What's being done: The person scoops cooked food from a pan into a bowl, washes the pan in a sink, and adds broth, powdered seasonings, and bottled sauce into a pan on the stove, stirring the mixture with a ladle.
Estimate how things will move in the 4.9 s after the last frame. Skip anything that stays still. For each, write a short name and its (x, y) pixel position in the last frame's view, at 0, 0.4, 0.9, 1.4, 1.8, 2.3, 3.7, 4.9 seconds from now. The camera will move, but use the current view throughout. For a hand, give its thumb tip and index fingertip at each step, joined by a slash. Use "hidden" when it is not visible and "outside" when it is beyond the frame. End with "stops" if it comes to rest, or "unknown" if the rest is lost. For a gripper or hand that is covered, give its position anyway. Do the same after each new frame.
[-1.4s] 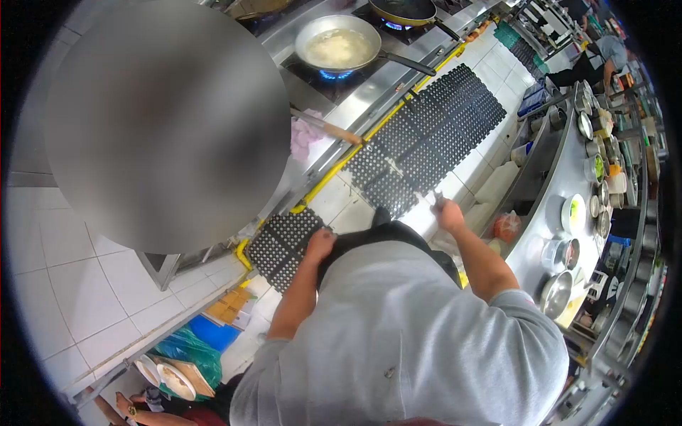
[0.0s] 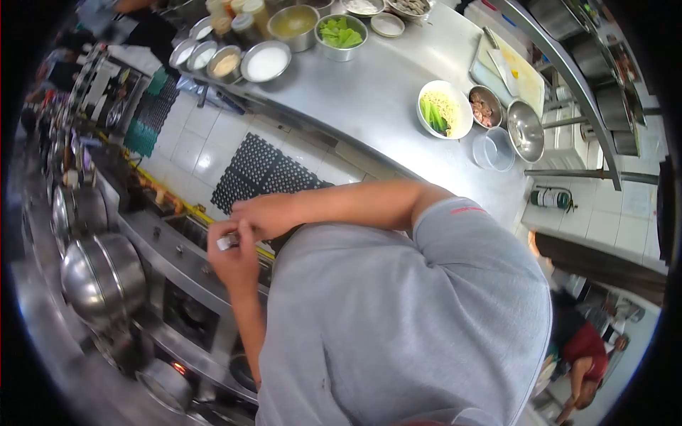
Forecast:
silver pan with black handle: (346, 402) (346, 402) (346, 402) (346, 402) (346, 402) (346, 402) (347, 403) (303, 260)
metal ladle with wooden handle: (403, 397) (403, 397) (403, 397) (403, 397) (403, 397) (398, 404) (357, 397) (443, 334)
metal kitchen knife: (228, 242) (98, 73) hidden hidden hidden hidden hidden hidden
left hand: (242, 220)/(238, 229) (91, 72)/(90, 80) outside outside (403, 287)/(404, 282) (412, 383)/(421, 384) (367, 383)/(372, 377) (404, 329)/(401, 334)
right hand: (251, 242)/(240, 230) (293, 126)/(300, 119) (288, 151)/(303, 151) (346, 255)/(352, 260) (372, 356)/(371, 353) (358, 393)/(356, 388) (369, 391)/(368, 387) (484, 339)/(473, 337)

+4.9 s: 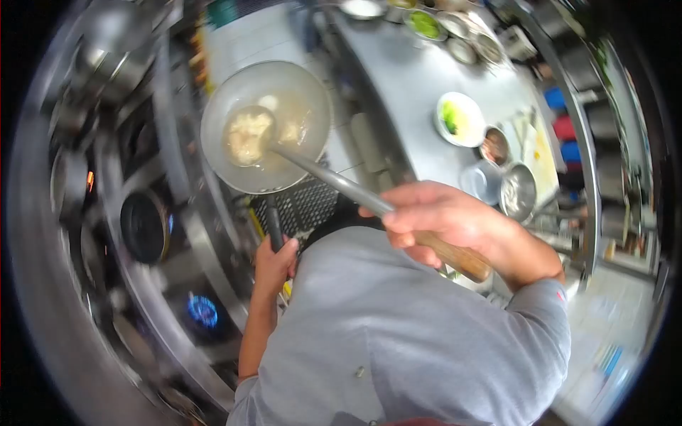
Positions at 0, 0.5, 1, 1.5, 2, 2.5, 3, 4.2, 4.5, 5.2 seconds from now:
silver pan with black handle: (266, 128) (396, 64) (421, 66) (411, 65) (424, 72) (427, 75) (421, 73) (445, 61) (458, 67) (474, 71)
metal ladle with wooden handle: (343, 185) (501, 75) (525, 89) (494, 139) (475, 110) (461, 100) (516, 106) (484, 125) (476, 129) (480, 142)
left hand: (297, 239)/(290, 245) (360, 133)/(351, 135) (362, 95)/(355, 94) (357, 93)/(349, 93) (366, 97)/(358, 98) (369, 101)/(360, 100) (365, 100)/(355, 98) (391, 84)/(379, 83) (405, 85)/(391, 83) (420, 87)/(407, 84)
right hand: (390, 217)/(375, 223) (510, 124)/(488, 128) (532, 144)/(510, 141) (471, 180)/(474, 184) (467, 164)/(472, 153) (470, 149)/(451, 141) (519, 161)/(500, 150) (457, 180)/(474, 169) (450, 181)/(466, 170) (449, 193)/(467, 181)

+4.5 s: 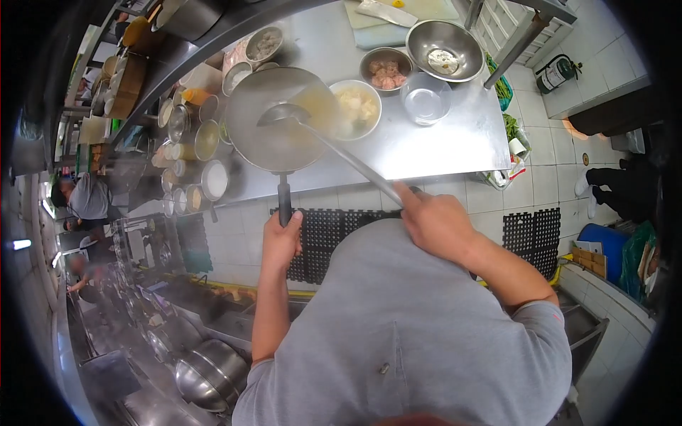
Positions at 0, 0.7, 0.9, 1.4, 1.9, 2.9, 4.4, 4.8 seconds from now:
silver pan with black handle: (281, 120) (290, 106) (289, 103) (289, 102) (385, 118) (622, 333) (572, 389) (565, 395)
metal ladle with wooden handle: (357, 164) (373, 160) (375, 160) (381, 160) (435, 193) (595, 354) (580, 391) (576, 394)
left hand: (300, 212)/(297, 223) (303, 201)/(300, 213) (303, 199)/(298, 212) (305, 199)/(299, 213) (341, 232)/(331, 236) (612, 315)/(612, 307) (583, 365)/(587, 360) (578, 371)/(580, 366)
right hand: (410, 214)/(404, 182) (423, 215)/(417, 183) (426, 215)/(420, 183) (434, 219)/(430, 187) (450, 284)/(463, 257) (579, 353)/(578, 354) (585, 380)/(578, 386) (586, 380)/(578, 390)

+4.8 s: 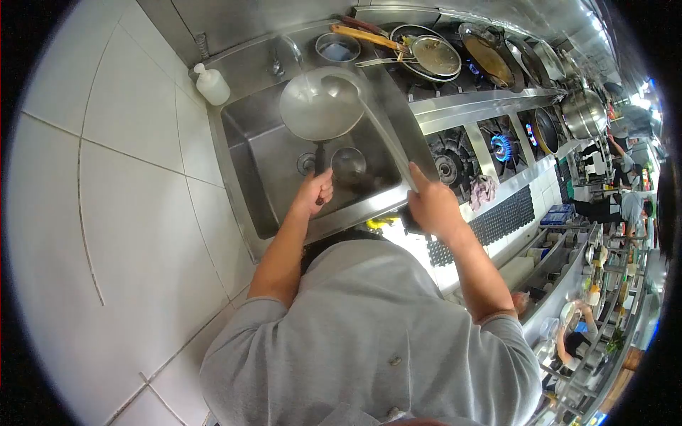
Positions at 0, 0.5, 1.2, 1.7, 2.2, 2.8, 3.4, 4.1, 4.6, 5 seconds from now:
silver pan with black handle: (322, 105) (265, 155) (308, 161) (553, 213) (580, 242) (602, 207) (594, 141) (593, 108) stops
metal ladle with wooden handle: (384, 138) (305, 101) (445, 230) (547, 281) (565, 267) (594, 227) (609, 147) (588, 89) (599, 96) (606, 106)
left hand: (328, 169)/(324, 179) (282, 225)/(272, 225) (328, 238)/(329, 253) (512, 268)/(513, 274) (558, 259)/(557, 263) (592, 217)/(591, 217) (594, 166)/(593, 170) (595, 129)/(596, 134) stops
right hand: (414, 195)/(415, 165) (344, 152)/(333, 117) (454, 278)/(447, 252) (532, 320)/(530, 313) (555, 290)/(551, 289) (591, 242)/(589, 242) (610, 162)/(609, 162) (589, 98)/(588, 98) (599, 94)/(599, 97) (609, 108)/(607, 110)

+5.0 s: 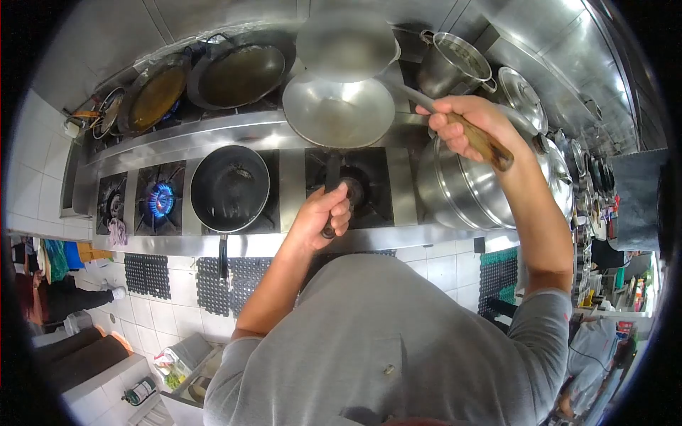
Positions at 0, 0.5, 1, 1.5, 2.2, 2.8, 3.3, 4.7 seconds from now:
metal ladle with wooden handle: (410, 95) (410, 137) (400, 66) (397, 69) (409, 130) (406, 62) (397, 71) (406, 61)
left hand: (342, 182)/(336, 201) (343, 188)/(338, 197) (344, 191)/(343, 193) (346, 191)/(344, 193) (344, 191)/(341, 193) (344, 194)/(342, 195) stops
right hand: (436, 103)/(428, 114) (439, 172)/(443, 173) (420, 92)/(421, 86) (414, 73)/(409, 82) (440, 158)/(442, 163) (428, 90)/(428, 84) (406, 74)/(407, 81) (425, 88)/(427, 84)

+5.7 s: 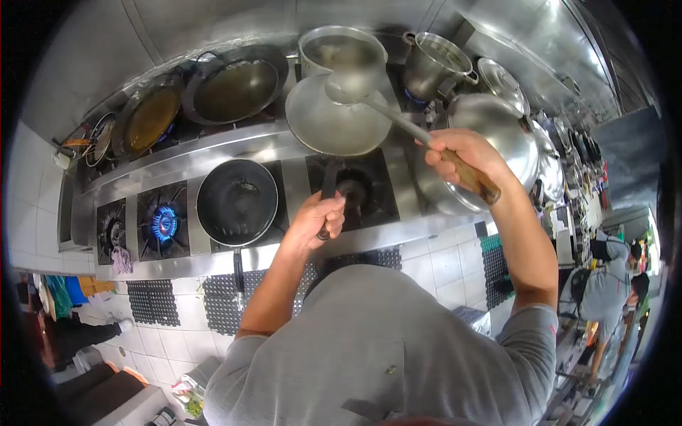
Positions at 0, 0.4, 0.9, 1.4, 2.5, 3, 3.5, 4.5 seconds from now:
silver pan with black handle: (338, 115) (318, 146) (224, 222) (153, 236) (145, 220) (154, 214) (154, 214) hidden
metal ladle with wooden handle: (410, 128) (403, 194) (285, 259) (176, 266) (142, 254) (189, 280) (310, 378) (439, 342)
left hand: (341, 200)/(338, 199) (317, 256)/(313, 253) (238, 334)/(237, 332) (162, 314)/(162, 312) (145, 281)/(151, 281) (168, 274)/(178, 274) (173, 272)/(179, 273) (446, 348)/(445, 338)
right hand: (434, 140)/(426, 145) (441, 269)/(440, 232) (325, 315)/(323, 293) (203, 318)/(200, 297) (157, 305)/(156, 283) (195, 339)/(197, 320) (302, 401)/(300, 402) (465, 415)/(462, 417)

